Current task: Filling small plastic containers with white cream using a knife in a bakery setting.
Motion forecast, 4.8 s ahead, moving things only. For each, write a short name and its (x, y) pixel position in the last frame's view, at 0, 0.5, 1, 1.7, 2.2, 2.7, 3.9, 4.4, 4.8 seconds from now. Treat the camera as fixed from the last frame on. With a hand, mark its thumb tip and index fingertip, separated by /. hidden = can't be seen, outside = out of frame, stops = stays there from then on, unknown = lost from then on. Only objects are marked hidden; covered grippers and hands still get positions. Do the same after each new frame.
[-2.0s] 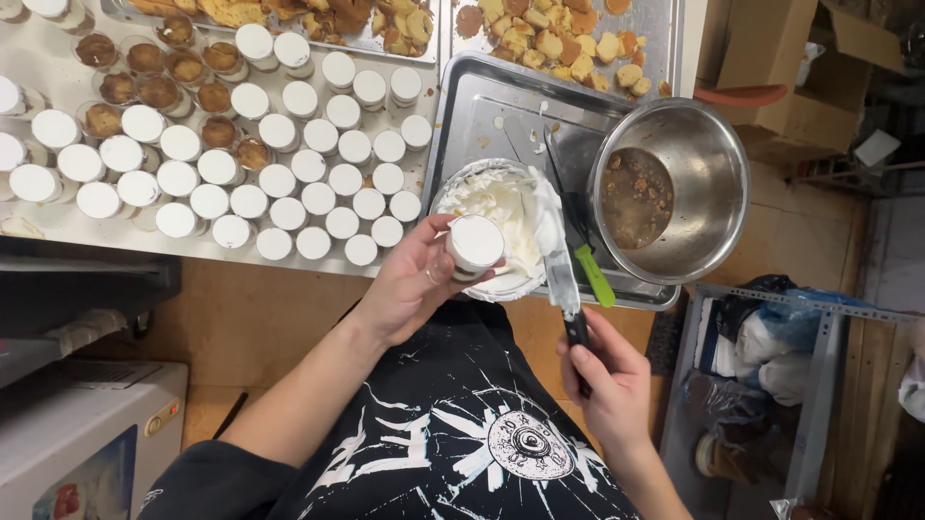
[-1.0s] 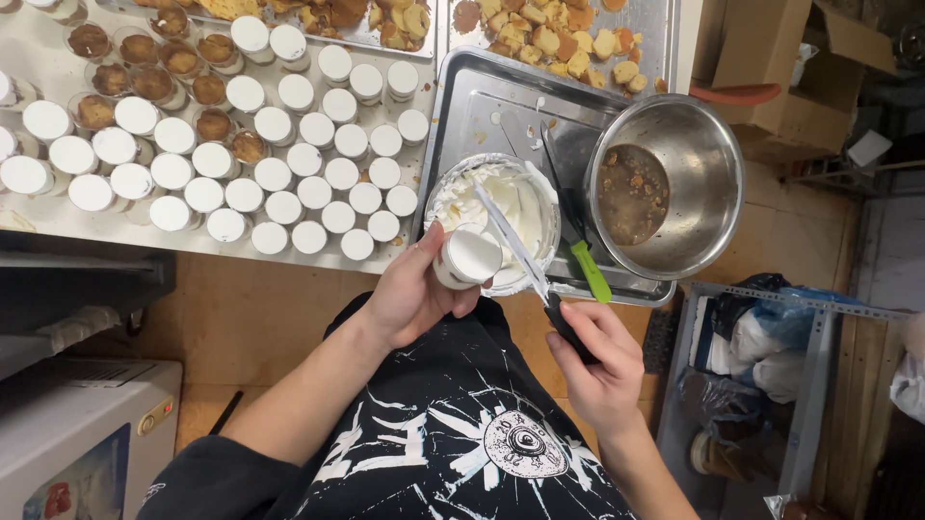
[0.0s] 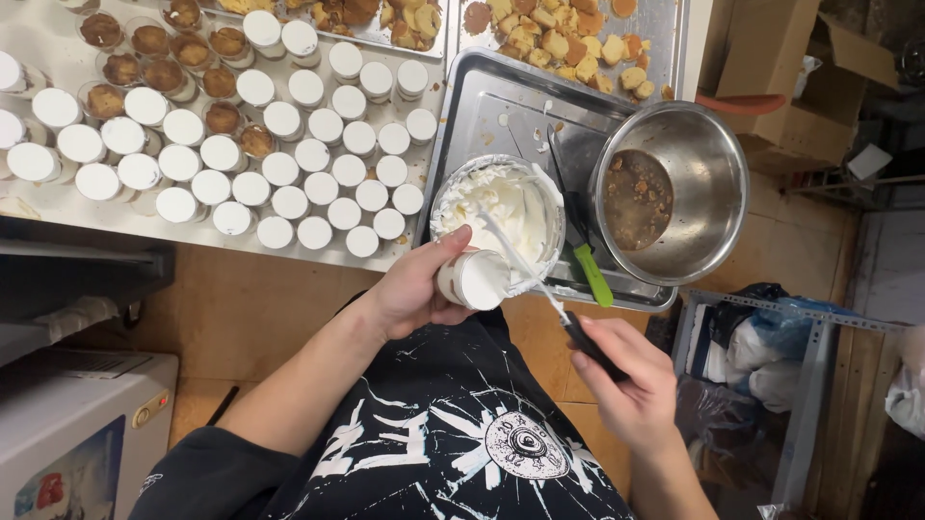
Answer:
black-handled knife: (556, 306) (527, 331) (557, 310) (503, 299) (513, 293) (507, 306) (574, 353) (538, 325) (483, 357)
small clear plastic dessert cup: (476, 280) (462, 258) (456, 224) (449, 261) (453, 262) (451, 259) (437, 260) (478, 305) (472, 296)
left hand: (461, 226)/(495, 273) (443, 216)/(471, 256) (417, 213)/(450, 218) (443, 229)/(459, 251) (440, 227)/(463, 248) (439, 224)/(463, 242) (428, 229)/(445, 258) (486, 274)/(484, 305) (480, 269)/(479, 300)
right hand: (577, 354)/(583, 320) (569, 376)/(562, 340) (566, 352)/(565, 329) (536, 351)/(528, 312) (533, 341)/(534, 310) (533, 360)/(528, 323) (581, 394)/(584, 372) (567, 367)/(564, 337) (538, 400)/(526, 375)

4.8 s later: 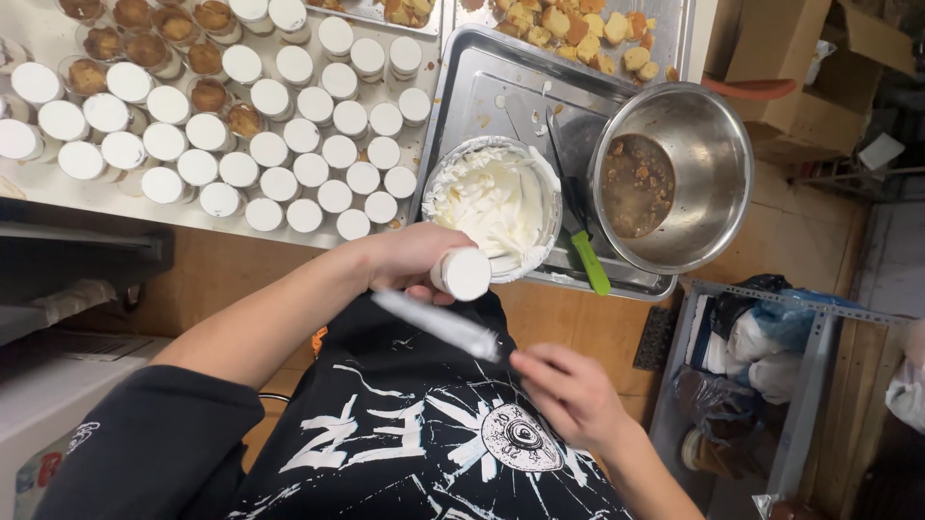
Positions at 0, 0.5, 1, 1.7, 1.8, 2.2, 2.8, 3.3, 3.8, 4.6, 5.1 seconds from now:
black-handled knife: (474, 339) (511, 277) (585, 325) (629, 258) (626, 250) (627, 223) (621, 224) (585, 282) (529, 213) (542, 264) (565, 269)
small clear plastic dessert cup: (462, 273) (420, 249) (367, 272) (261, 209) stops
small clear plastic dessert cup: (81, 7) (81, 7) (81, 7) (81, 7) (81, 7) (81, 7) (81, 18) outside (337, 252) (414, 234) (512, 224)
left hand: (473, 249)/(471, 281) (394, 249)/(419, 232) (372, 288)/(376, 255) (329, 222)/(287, 204) (330, 218)/(284, 203) (244, 231)/(217, 218) (100, 36)/outside (73, 6)/outside (362, 246)/(320, 233) (433, 246)/(402, 213) (528, 252)/(512, 202)
right hand: (529, 384)/(517, 358) (524, 324)/(526, 300) (581, 367)/(593, 346) (615, 313)/(631, 285) (613, 308)/(629, 278) (605, 285)/(626, 252) (583, 282)/(610, 254) (597, 331)/(601, 301) (557, 241)/(550, 218) (579, 295)/(562, 270) (589, 322)/(593, 304)

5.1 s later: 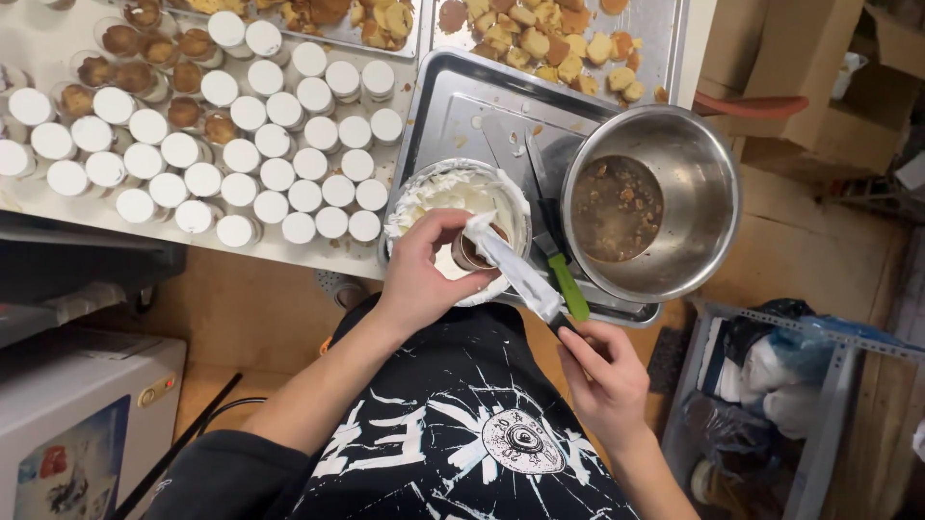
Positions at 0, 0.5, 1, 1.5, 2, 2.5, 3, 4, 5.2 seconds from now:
black-handled knife: (538, 293) (554, 308) (568, 325) (584, 334) (579, 326) (568, 349) (559, 325) (513, 287) (542, 324)
small clear plastic dessert cup: (478, 247) (467, 242) (475, 261) (480, 280) (476, 278) (467, 276) (431, 251) (374, 241) (436, 265)
left hand: (494, 275)/(477, 224) (478, 268)/(465, 215) (483, 287)/(473, 235) (477, 311)/(487, 250) (474, 312)/(485, 250) (471, 305)/(477, 247) (443, 282)/(435, 227) (398, 265)/(377, 218) (451, 294)/(436, 235)
right hand: (562, 350)/(565, 331) (595, 372)/(588, 343) (620, 383)/(607, 350) (639, 390)/(620, 359) (638, 392)/(623, 357) (632, 386)/(604, 360) (601, 386)/(592, 356) (548, 325)/(531, 303) (582, 382)/(578, 355)

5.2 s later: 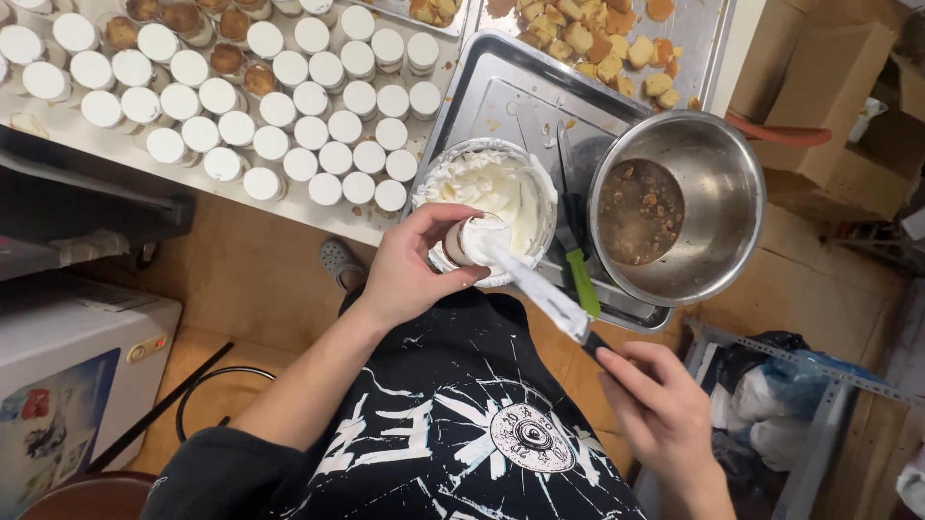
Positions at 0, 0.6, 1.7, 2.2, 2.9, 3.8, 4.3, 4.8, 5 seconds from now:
black-handled knife: (568, 318) (578, 322) (573, 320) (578, 323) (563, 303) (566, 296) (533, 295) (555, 274) (550, 286)
small clear plastic dessert cup: (478, 241) (494, 254) (490, 245) (494, 250) (483, 235) (486, 233) (484, 227) (495, 246) (494, 247)
left hand: (483, 275)/(476, 214) (498, 289)/(495, 228) (498, 271)/(478, 220) (502, 276)/(484, 227) (501, 268)/(471, 213) (497, 257)/(474, 208) (491, 255)/(472, 209) (488, 281)/(489, 220) (482, 285)/(491, 225)
right hand: (602, 379)/(601, 351) (618, 381)/(616, 354) (611, 382)/(609, 352) (619, 386)/(615, 353) (585, 363)/(589, 336) (579, 345)/(586, 312) (561, 354)/(564, 320) (578, 343)/(581, 304) (570, 345)/(578, 317)

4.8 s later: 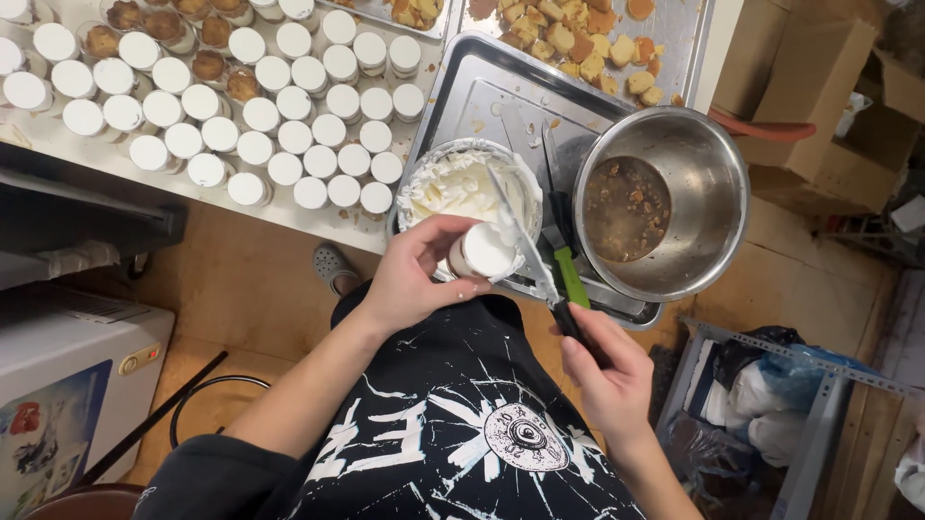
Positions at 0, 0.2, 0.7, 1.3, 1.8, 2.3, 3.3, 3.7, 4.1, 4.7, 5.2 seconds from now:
black-handled knife: (543, 277) (538, 289) (551, 298) (538, 306) (529, 326) (511, 313) (528, 273) (511, 244) (504, 182) (489, 187) (480, 191)
small clear plastic dessert cup: (483, 251) (482, 252) (463, 249) (462, 243) (451, 233) (467, 271) (432, 242) (264, 199) outside outside outside
left hand: (477, 286)/(475, 226) (471, 291)/(478, 230) (426, 235)/(465, 219) (429, 221)/(462, 217) (423, 209)/(470, 221) (453, 227)/(479, 259) (438, 280)/(426, 219) (301, 220)/(268, 177) (66, 12)/outside outside (105, 16)/outside
right hand: (568, 344)/(570, 306) (560, 347)/(567, 319) (578, 357)/(585, 324) (563, 375)/(559, 340) (563, 373)/(566, 352) (551, 367)/(552, 336) (561, 332)/(551, 295) (533, 295)/(525, 262) (514, 245)/(513, 211) (486, 250)/(493, 220) (475, 250)/(484, 220)

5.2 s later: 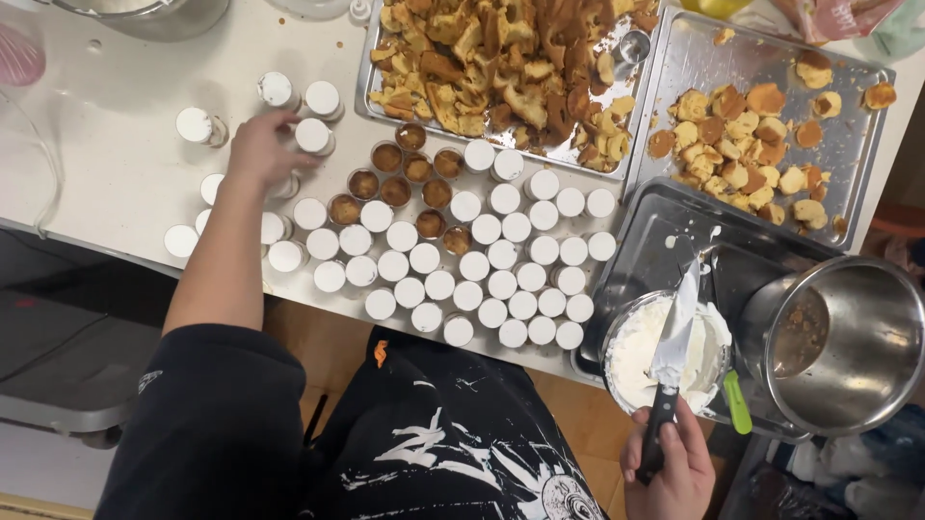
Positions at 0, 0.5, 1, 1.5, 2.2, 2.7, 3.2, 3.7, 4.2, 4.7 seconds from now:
black-handled knife: (669, 364) (662, 360) (590, 389) (604, 388) (653, 381) (666, 382) (689, 402) (688, 435) (714, 462) (706, 484)
small clear plastic dessert cup: (314, 137) (312, 138) (587, 411) (546, 382) (313, 173) (339, 200) stops
small clear plastic dessert cup: (410, 137) (410, 137) (410, 137) (410, 137) (410, 137) (433, 171) (412, 173) (565, 366) (656, 462) (686, 497)
left hand: (313, 169)/(293, 125) (332, 162)/(302, 132) (542, 390)/(547, 339) (505, 361)/(496, 307) (329, 186)/(301, 155) (444, 164)/(409, 127) (417, 187)/(392, 159) (554, 376)/(539, 333) (648, 465)/(633, 411) (682, 497)/(665, 449)
right hand: (670, 432)/(674, 396) (666, 428)/(668, 390) (635, 448)/(608, 406) (645, 455)/(617, 414) (667, 443)/(644, 401) (680, 445)/(657, 405) (703, 469)/(685, 426) (714, 505)/(692, 459) outside/(732, 491) outside

